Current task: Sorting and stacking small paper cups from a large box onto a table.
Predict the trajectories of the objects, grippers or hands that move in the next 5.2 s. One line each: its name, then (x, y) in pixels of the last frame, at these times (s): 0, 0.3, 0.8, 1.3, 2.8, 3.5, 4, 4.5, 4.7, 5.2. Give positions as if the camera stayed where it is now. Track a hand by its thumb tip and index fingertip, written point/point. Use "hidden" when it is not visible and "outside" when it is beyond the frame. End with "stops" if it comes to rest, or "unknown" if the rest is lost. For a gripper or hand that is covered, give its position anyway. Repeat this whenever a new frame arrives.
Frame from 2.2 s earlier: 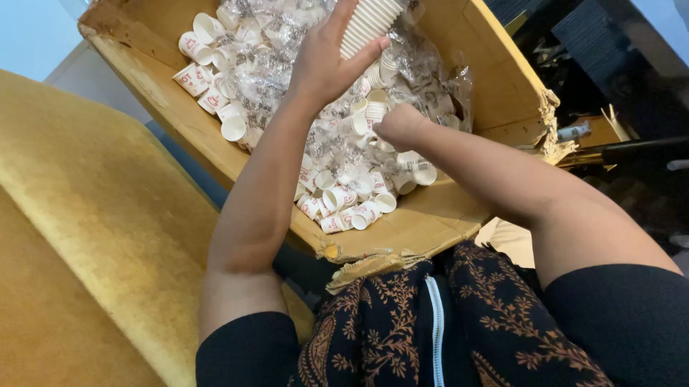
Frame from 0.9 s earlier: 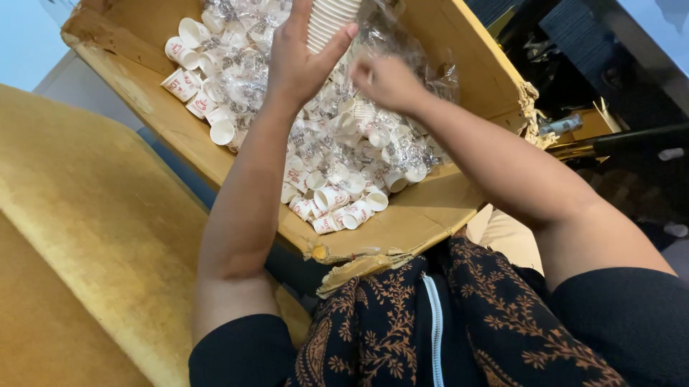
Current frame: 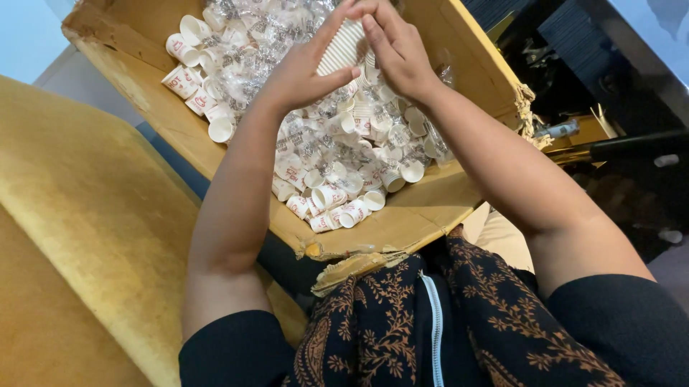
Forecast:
tall stack of white paper cups: (340, 49) (341, 29) (358, 38) (349, 48) (351, 40) (373, 33) (334, 19) (348, 32) stops
left hand: (358, 74)/(346, 1) (360, 47)/outside (372, 60)/(356, 0) (360, 79)/(360, 3) (364, 71)/outside (381, 61)/outside (347, 43)/outside (355, 59)/outside (358, 62)/outside (358, 60)/outside
right hand: (367, 19)/(357, 14) (352, 111)/(344, 107) (379, 135)/(380, 98) (373, 16)/outside outside/(393, 9) (400, 146)/(400, 140) (369, 113)/(376, 99) unknown

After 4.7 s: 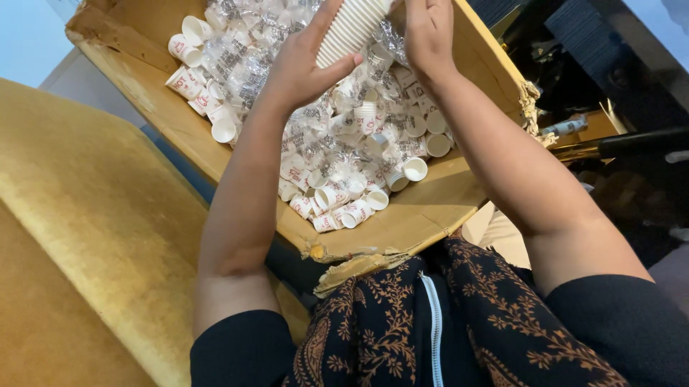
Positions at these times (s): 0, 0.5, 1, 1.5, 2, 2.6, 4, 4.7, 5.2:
tall stack of white paper cups: (348, 32) (343, 33) (350, 31) (344, 48) (340, 69) (320, 55) outside outside outside
left hand: (355, 61)/outside (355, 59)/outside (360, 61)/outside (355, 79)/(349, 6) (343, 51)/(338, 12) (315, 15)/outside (626, 138)/(625, 150) (349, 127)/(349, 98) (315, 121)/(303, 116)
right hand: outside/(399, 18) (392, 1)/(382, 18) (381, 134)/(386, 128) (379, 9)/(359, 8) (343, 111)/outside (354, 98)/outside outside outside (396, 154)/(388, 153)

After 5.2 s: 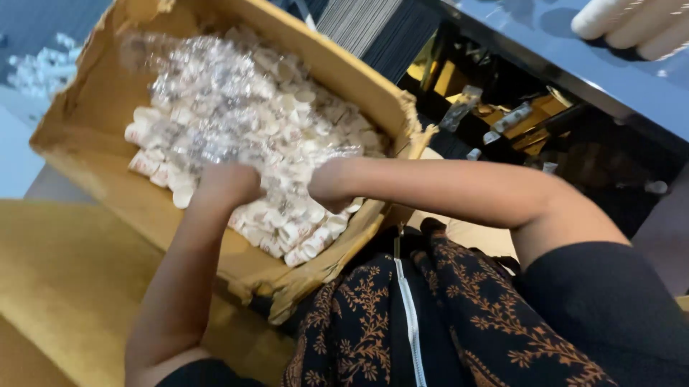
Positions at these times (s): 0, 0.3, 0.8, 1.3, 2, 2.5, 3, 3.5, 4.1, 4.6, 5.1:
short stack of white paper cups: hidden hidden hidden hidden (278, 155) (273, 148) (277, 144) (277, 145) (259, 144) (272, 142) (267, 140)
left hand: (262, 194)/(253, 192) (298, 186)/(301, 184) (295, 188)/(305, 176) (295, 184)/(304, 171) (287, 170)/(274, 130) (287, 161)/(270, 127) (307, 143)/(273, 129) (304, 153)/(274, 131) (287, 142)/(261, 125) stops
right hand: (339, 205)/(334, 206) (349, 249)/(333, 248) (318, 169)/(302, 155) (318, 177)/(309, 170) (293, 129)/(286, 125) (272, 144)/(278, 123) (325, 197)/(299, 183) (344, 183)/(330, 166) (256, 120)/(244, 116) (317, 153)/(318, 142) (314, 166)/(297, 133)

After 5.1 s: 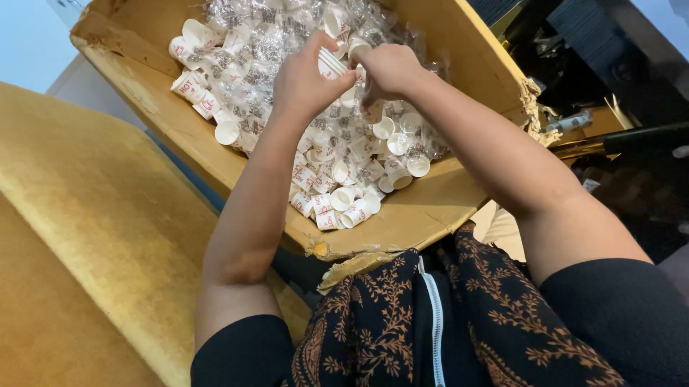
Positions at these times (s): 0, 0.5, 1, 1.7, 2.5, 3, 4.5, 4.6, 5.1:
short stack of white paper cups: (331, 65) (331, 56) (320, 54) (338, 90) (334, 80) (338, 74) (328, 60) (326, 59) (335, 63)
left hand: (355, 77)/(331, 50) (365, 77)/(336, 18) (354, 57)/(322, 39) (360, 109)/(348, 27) (356, 103)/(342, 68) (366, 78)/(341, 56) (358, 57)/(333, 39) (357, 57)/(332, 37) (369, 65)/(344, 42)
right hand: (366, 110)/(357, 67) (342, 31)/(334, 16) (383, 161)/(369, 135) (347, 64)/(350, 68) (344, 89)/(339, 100) (361, 137)/(366, 129) (343, 145)/(335, 136) (347, 171)/(346, 165) (351, 158)/(352, 152)

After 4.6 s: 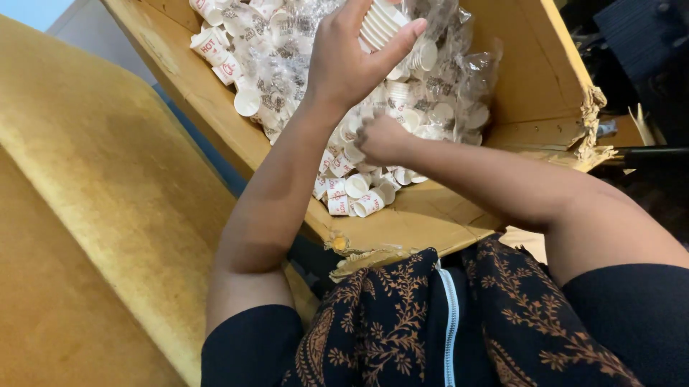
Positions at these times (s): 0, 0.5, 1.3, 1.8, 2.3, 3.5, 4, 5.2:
short stack of white paper cups: (382, 28) (390, 34) (383, 15) (408, 31) (401, 42) (397, 21) (407, 27) (392, 8)
left hand: (420, 29)/(391, 2) (430, 40)/(404, 9) (415, 33)/outside (449, 48)/(419, 14) (432, 75)/outside (431, 35)/outside (442, 41)/outside (422, 25)/outside
right hand: (371, 154)/(370, 147) (377, 140)/(378, 134) outside/(424, 11) (394, 168)/(385, 156) (441, 31)/(447, 42) (373, 131)/(372, 129) (369, 184)/(379, 172) (393, 73)/(395, 66)

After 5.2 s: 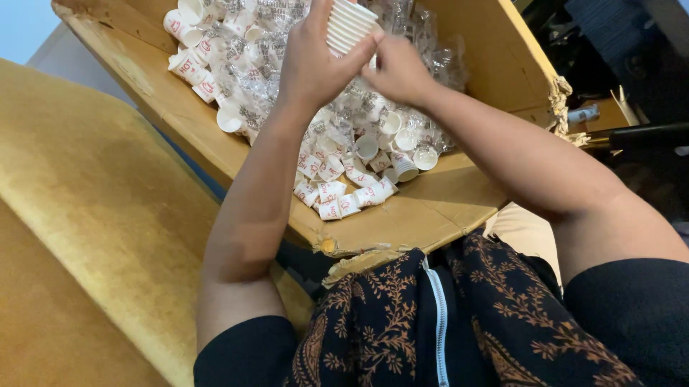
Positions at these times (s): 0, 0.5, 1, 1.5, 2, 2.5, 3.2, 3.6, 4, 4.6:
short stack of white paper cups: (348, 28) (360, 45) (364, 42) (353, 19) (366, 26) (357, 33) (367, 32) (362, 33) (353, 28) (347, 19)
white paper cup with red print: hidden (380, 132) (391, 11) hidden hidden hidden hidden hidden hidden hidden
left hand: (378, 40)/outside (389, 54)/(371, 14) (387, 55)/outside (381, 23)/outside (393, 36)/(368, 3) (385, 38)/outside (393, 41)/(368, 8) (391, 41)/(364, 5) (383, 36)/outside (380, 31)/outside
right hand: (363, 86)/(365, 79) (387, 128)/(387, 121) outside/(393, 6) (373, 177)/(359, 172) (376, 105)/(392, 97) (413, 130)/(394, 117) (399, 132)/(398, 119) (376, 127)/(383, 123) (379, 108)/(382, 73) (395, 3)/(386, 14)

